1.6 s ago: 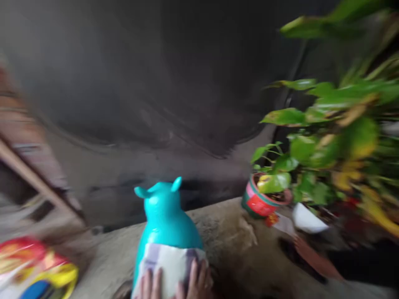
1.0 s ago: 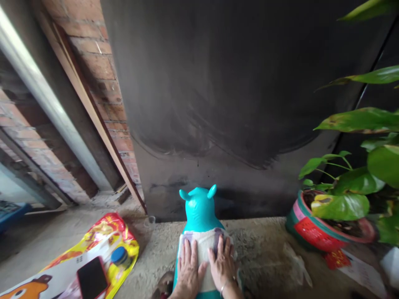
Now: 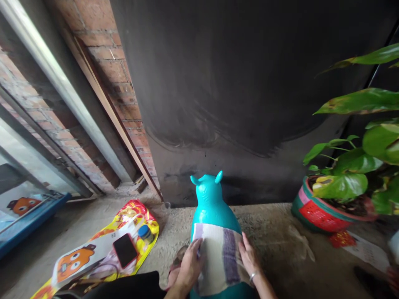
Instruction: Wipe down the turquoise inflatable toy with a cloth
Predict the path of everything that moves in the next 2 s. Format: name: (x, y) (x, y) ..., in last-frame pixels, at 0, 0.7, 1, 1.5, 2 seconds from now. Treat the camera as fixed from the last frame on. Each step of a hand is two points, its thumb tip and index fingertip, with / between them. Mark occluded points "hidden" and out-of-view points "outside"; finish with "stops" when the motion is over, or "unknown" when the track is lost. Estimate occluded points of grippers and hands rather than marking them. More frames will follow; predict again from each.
white cloth with purple stripes: (218, 257) (210, 255) (212, 257) (213, 244) (217, 248)
left hand: (200, 255)/(200, 239) (212, 253)/(219, 236) (212, 255)/(220, 238) (201, 236)/(202, 229) (198, 281)/(203, 277)
right hand: (241, 239)/(241, 233) (222, 268)/(221, 253) (225, 246)/(225, 251) (235, 218)/(232, 225) (244, 276)/(241, 270)

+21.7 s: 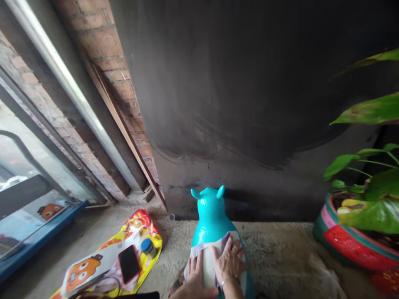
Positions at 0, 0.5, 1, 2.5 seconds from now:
white cloth with purple stripes: (211, 262) (215, 282) (216, 274) (218, 276)
left hand: (212, 296)/(198, 254) outside/(196, 272) outside/(198, 260) (200, 283)/(204, 260)
right hand: (216, 245)/(232, 237) (217, 280)/(235, 267) (234, 247)/(242, 243) (234, 276)/(237, 256)

